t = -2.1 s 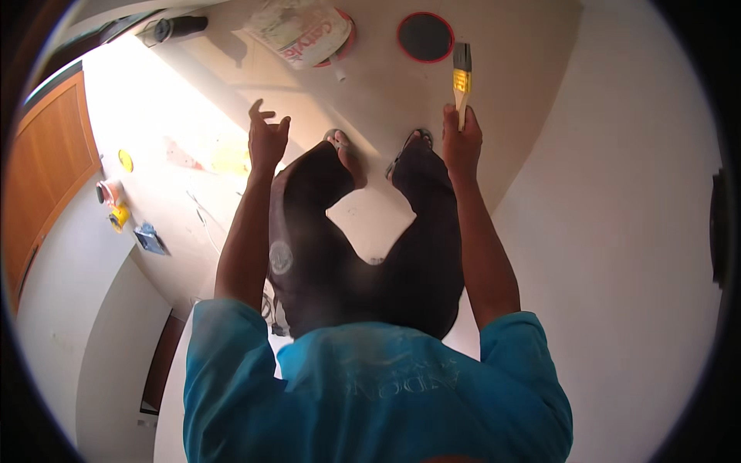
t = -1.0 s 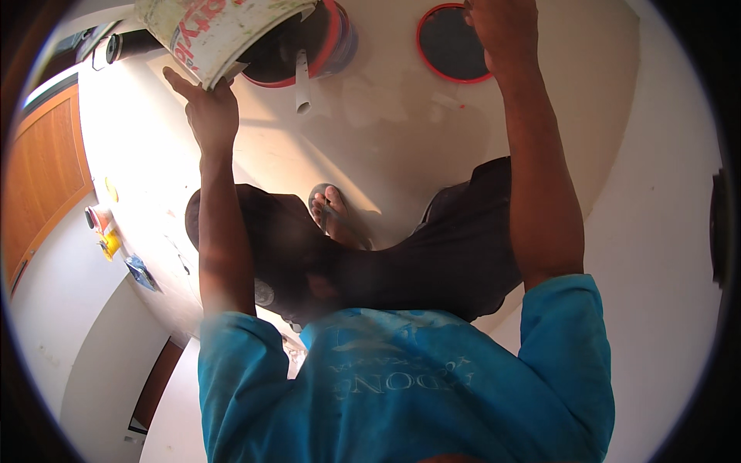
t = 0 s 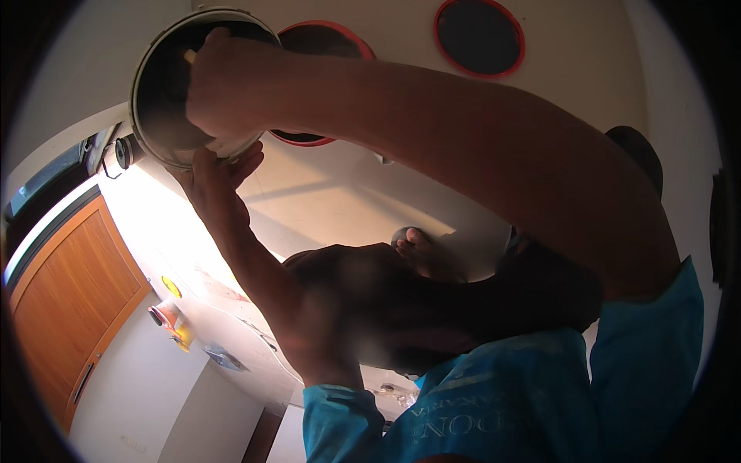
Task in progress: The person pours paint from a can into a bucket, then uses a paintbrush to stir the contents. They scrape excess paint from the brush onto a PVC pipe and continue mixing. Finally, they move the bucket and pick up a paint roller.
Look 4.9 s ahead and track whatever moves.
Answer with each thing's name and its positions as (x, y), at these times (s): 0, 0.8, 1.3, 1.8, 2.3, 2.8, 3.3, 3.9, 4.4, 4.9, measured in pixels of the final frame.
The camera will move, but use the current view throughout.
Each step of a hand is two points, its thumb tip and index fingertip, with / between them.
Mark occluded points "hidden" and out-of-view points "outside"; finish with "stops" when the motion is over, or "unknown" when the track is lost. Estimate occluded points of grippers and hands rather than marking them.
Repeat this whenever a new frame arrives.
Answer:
white paint can with red lettering: (199, 87) (201, 94) (201, 98) (200, 98) (204, 103) (219, 98) (227, 87) (231, 93) (234, 94) (243, 106)
left hand: (212, 139)/(192, 133) (206, 127)/(194, 119) (218, 133)/(186, 129) (207, 128)/(181, 126) (195, 130)/(184, 119) (196, 103)/(187, 98) (199, 115)/(171, 92) (216, 119)/(177, 93) (220, 133)/(183, 89) (234, 127)/(172, 120)
right hand: (242, 112)/(245, 99) (180, 107)/(182, 101) (221, 101)/(215, 89) (193, 100)/(200, 91) (198, 85)/(194, 77) (216, 48)/(203, 37) (214, 24)/(199, 15) (238, 37)/(236, 28) (251, 47)/(243, 37) (253, 36)/(256, 30)

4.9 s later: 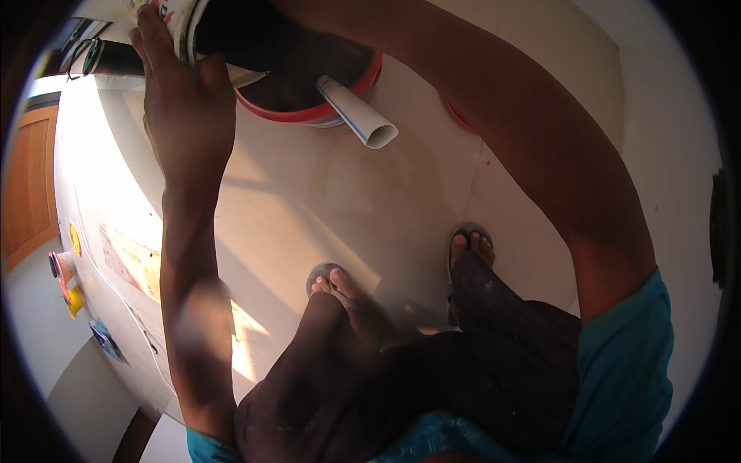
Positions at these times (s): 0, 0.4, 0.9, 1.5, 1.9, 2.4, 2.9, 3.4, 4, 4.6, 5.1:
white paint can with red lettering: (226, 35) (231, 51) (273, 40) (280, 37) (278, 34) (276, 33) (276, 41) (276, 35) (275, 38) (276, 29) (241, 19)
paintbrush with yellow ferrule: hidden (334, 13) (395, 38) (409, 41) (413, 37) (374, 25) (403, 52) (426, 53) (399, 50) (429, 40) outside
left hand: (202, 56)/(153, 13) (209, 62)/(140, 29) (208, 39)/(157, 2) (217, 37)/outside (223, 45)/outside (216, 45)/outside (217, 43)/outside (218, 44)/outside (215, 42)/outside (214, 48)/outside (184, 44)/(152, 10)
right hand: outside (378, 21)/outside (440, 51)/(428, 36) (457, 45)/(438, 35) (471, 37)/(443, 22) (442, 23)/(399, 12) (473, 58)/(435, 52) (507, 57)/(464, 53) (444, 59)/(429, 39) (479, 39)/(478, 38) outside

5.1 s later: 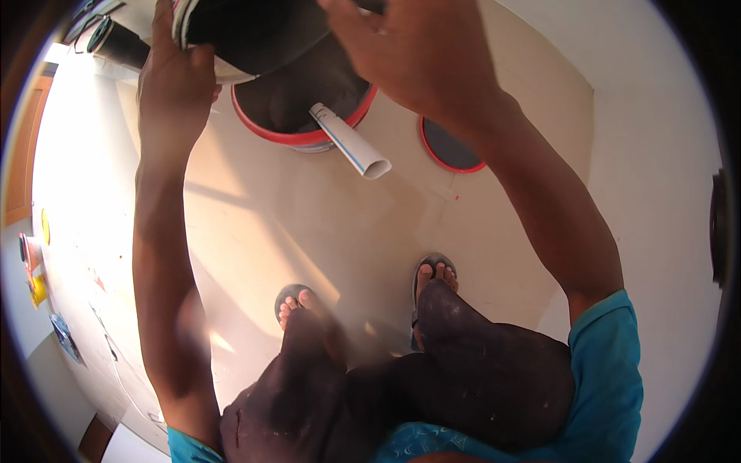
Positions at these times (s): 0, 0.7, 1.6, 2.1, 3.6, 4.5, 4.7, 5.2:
white paint can with red lettering: (255, 35) (217, 37) (231, 38) (241, 40) (276, 78) (290, 62) (284, 65) (277, 67)
paintbrush with yellow ferrule: (368, 5) hidden hidden hidden (399, 95) (422, 71) (398, 61) (404, 89)
left hand: (199, 47)/(176, 3) (192, 38)/(176, 17) (207, 33)/outside (193, 43)/outside (236, 45)/outside (237, 65)/outside (227, 61)/outside (218, 57)/outside
right hand: outside (216, 11)/(217, 9) (267, 6)/(266, 8) outside (442, 114)/(437, 105) (467, 81)/(469, 68) (433, 62)/(441, 55) (429, 90)/(451, 92)

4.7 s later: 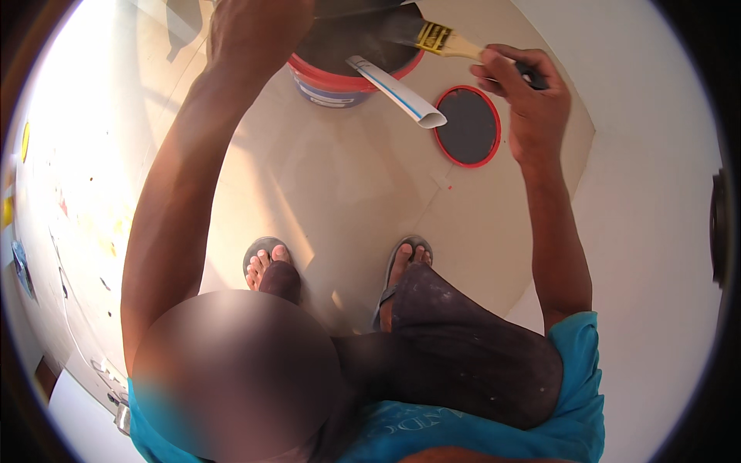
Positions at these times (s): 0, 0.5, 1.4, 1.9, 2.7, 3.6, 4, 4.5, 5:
white paint can with red lettering: (347, 7) (340, 7) (342, 8) (342, 7) outside (338, 10) (343, 9) (349, 7) (354, 5)
paintbrush with yellow ferrule: (454, 44) (451, 70) (437, 67) (474, 90) hidden (416, 25) (437, 69) (454, 86) (475, 59)
right hand: (486, 56)/(493, 53) (474, 78)/(492, 88) (460, 91)/(470, 87) (502, 109)/(512, 100) outside (438, 39)/(442, 23) (466, 98)/(458, 85) (485, 117)/(481, 109) (514, 77)/(521, 70)

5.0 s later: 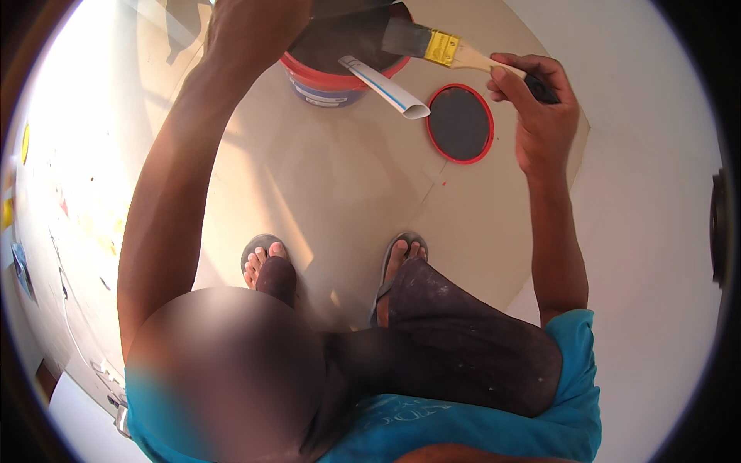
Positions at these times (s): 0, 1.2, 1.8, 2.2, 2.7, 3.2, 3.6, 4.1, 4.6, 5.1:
white paint can with red lettering: (345, 7) outside outside outside (316, 13) (321, 15) (319, 16) outside outside outside
paintbrush with yellow ferrule: (461, 54) (447, 53) (435, 50) (428, 47) (419, 45) (438, 76) (449, 81) (444, 57) (407, 27) outside
left hand: outside outside outside outside (271, 5)/outside outside outside outside outside outside
right hand: (499, 70)/(506, 63) (468, 76)/(483, 64) outside outside (442, 59)/(443, 41) (466, 101)/(463, 89) (478, 106)/(478, 96) (482, 51)/(481, 49) outside outside

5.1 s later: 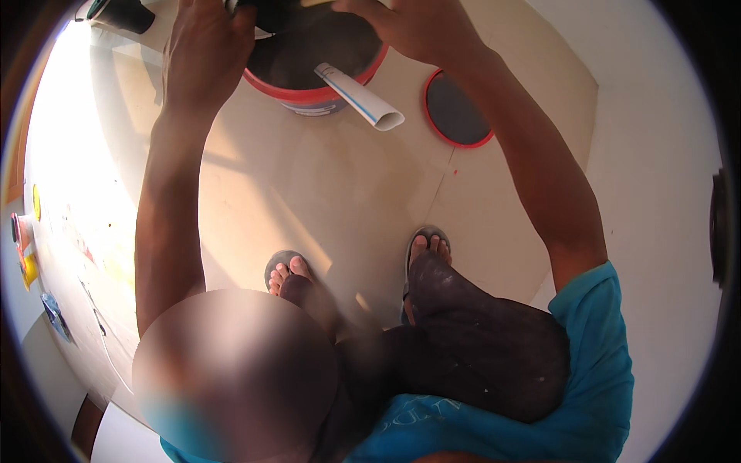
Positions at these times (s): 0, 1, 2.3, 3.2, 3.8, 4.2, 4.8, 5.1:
white paint can with red lettering: (272, 15) (290, 29) (317, 22) hidden hidden (280, 22) (289, 0) (301, 13)
paintbrush with yellow ferrule: (322, 3) (426, 74) hidden (396, 58) (418, 76) (433, 27) hidden hidden
left hand: outside (236, 11)/outside outside outside outside outside unknown
right hand: outside (464, 97)/(459, 84) outside (434, 73)/(418, 61) (461, 98)/(446, 83) (461, 38)/(464, 27) outside outside

